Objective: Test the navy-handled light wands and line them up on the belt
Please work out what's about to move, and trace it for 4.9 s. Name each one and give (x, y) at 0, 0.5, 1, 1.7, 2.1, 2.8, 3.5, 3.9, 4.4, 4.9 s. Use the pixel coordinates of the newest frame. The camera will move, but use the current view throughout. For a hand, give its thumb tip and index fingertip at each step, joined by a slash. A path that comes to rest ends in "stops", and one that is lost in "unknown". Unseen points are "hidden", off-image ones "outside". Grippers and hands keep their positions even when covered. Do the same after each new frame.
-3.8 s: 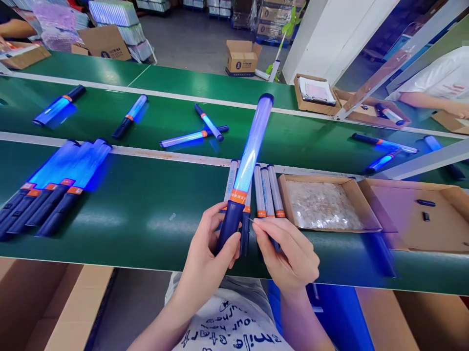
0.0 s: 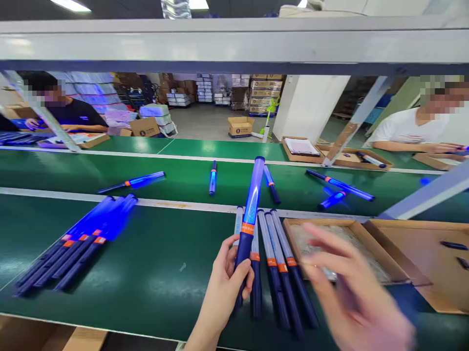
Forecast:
navy-handled light wand: (248, 227) (240, 225) (245, 226) (262, 234) stops
left hand: (252, 253)/(243, 237) (243, 253)/(233, 236) (251, 257)/(241, 238) (262, 267)/(258, 248) (256, 266)/(257, 252) (256, 268)/(258, 253) (257, 266)/(261, 254) (258, 265)/(260, 256) (262, 266)/(254, 252) (264, 267)/(254, 250)

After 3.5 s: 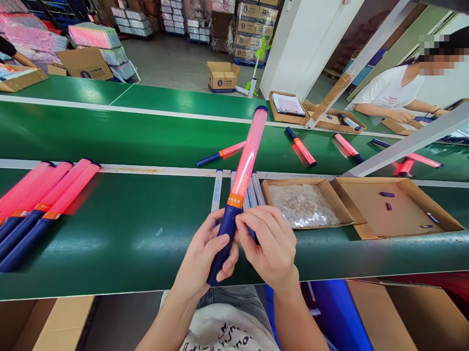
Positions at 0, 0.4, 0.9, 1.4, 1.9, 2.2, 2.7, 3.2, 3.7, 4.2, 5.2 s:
navy-handled light wand: (236, 198) (238, 199) (237, 199) (237, 198) (237, 199) (235, 198) (232, 199) (230, 198) (232, 201) (227, 198) (225, 199)
left hand: (231, 232)/(236, 219) (232, 231)/(235, 221) (236, 231)/(229, 217) (239, 232)/(229, 215) (239, 232)/(229, 215) (236, 232)/(228, 216) (231, 233)/(226, 217) (223, 236)/(225, 223) (222, 235)/(230, 226) (223, 231)/(226, 224) (221, 232)/(224, 228)
right hand: (241, 221)/(237, 222) (241, 223)/(237, 222) (244, 222)/(239, 222) (244, 223)/(241, 222) (243, 223)/(243, 224) (243, 223)/(240, 223) (242, 224)/(238, 225) (239, 230)/(230, 226) (233, 227)/(227, 227) (240, 227)/(238, 230) (231, 229)/(223, 228)

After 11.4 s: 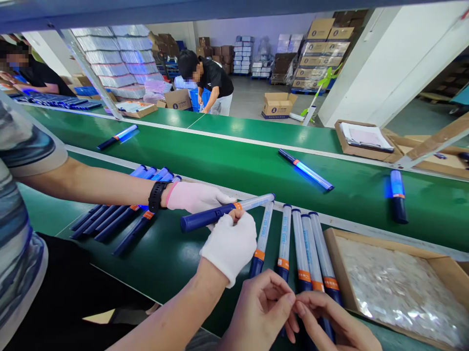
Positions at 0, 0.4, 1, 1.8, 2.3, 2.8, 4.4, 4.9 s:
navy-handled light wand: (148, 215) (148, 215) (148, 215) (148, 215) (148, 215) (174, 205) (278, 252) (285, 255)
small metal pin: (295, 300) (299, 302) (298, 279) (296, 282) hidden hidden (305, 296) (299, 289)
left hand: (305, 292)/(292, 301) (304, 293)/(296, 305) (300, 278)/(300, 295) (275, 277)/(276, 282) (152, 236)/(142, 230) (170, 231)/(162, 225) (271, 278)/(261, 264) (298, 335)/(278, 308)

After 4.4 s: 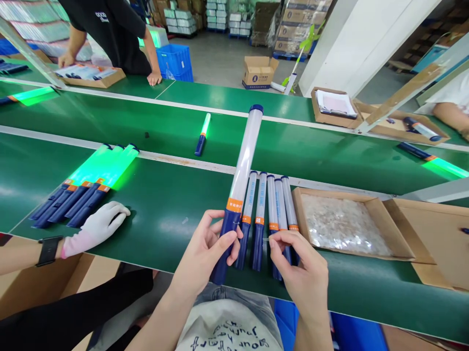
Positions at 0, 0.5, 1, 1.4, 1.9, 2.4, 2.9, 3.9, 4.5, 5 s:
navy-handled light wand: (235, 202) (240, 202) (205, 200) (211, 204) (206, 202) stops
navy-handled light wand: (203, 135) (203, 135) (203, 135) (203, 135) (277, 132) (318, 112) hidden hidden hidden hidden
small metal pin: (267, 238) (259, 232) hidden hidden hidden hidden hidden (270, 229) (252, 229) hidden
left hand: (236, 227)/(230, 220) (252, 260)/(238, 245) (207, 211)/(205, 210) (207, 212)/(204, 204) (287, 147)/(278, 142) (276, 154)/(281, 153) (249, 196)/(242, 179) (239, 216)/(253, 217) (252, 233)/(250, 205) (253, 235)/(251, 202)
right hand: (274, 240)/(272, 243) (268, 234)/(264, 238) (278, 235)/(279, 235) (287, 231)/(286, 232) (309, 228)/(305, 230) (316, 226)/(311, 227) (298, 239)/(299, 241) (278, 234)/(281, 238) (260, 236)/(255, 229) (257, 243)/(252, 230)

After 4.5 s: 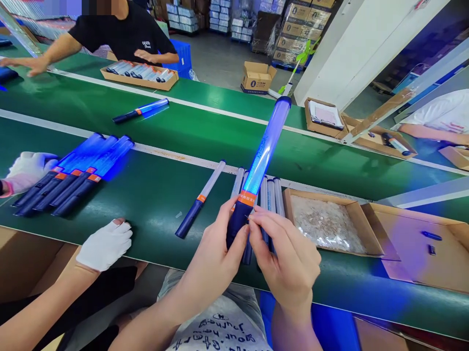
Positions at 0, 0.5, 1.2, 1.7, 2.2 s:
navy-handled light wand: (248, 196) (238, 195) (234, 193) (235, 195) (239, 195)
right hand: (255, 226)/(251, 217) (251, 232)/(248, 219) (250, 229)/(246, 220) (251, 229)/(246, 224) (253, 230)/(249, 227)

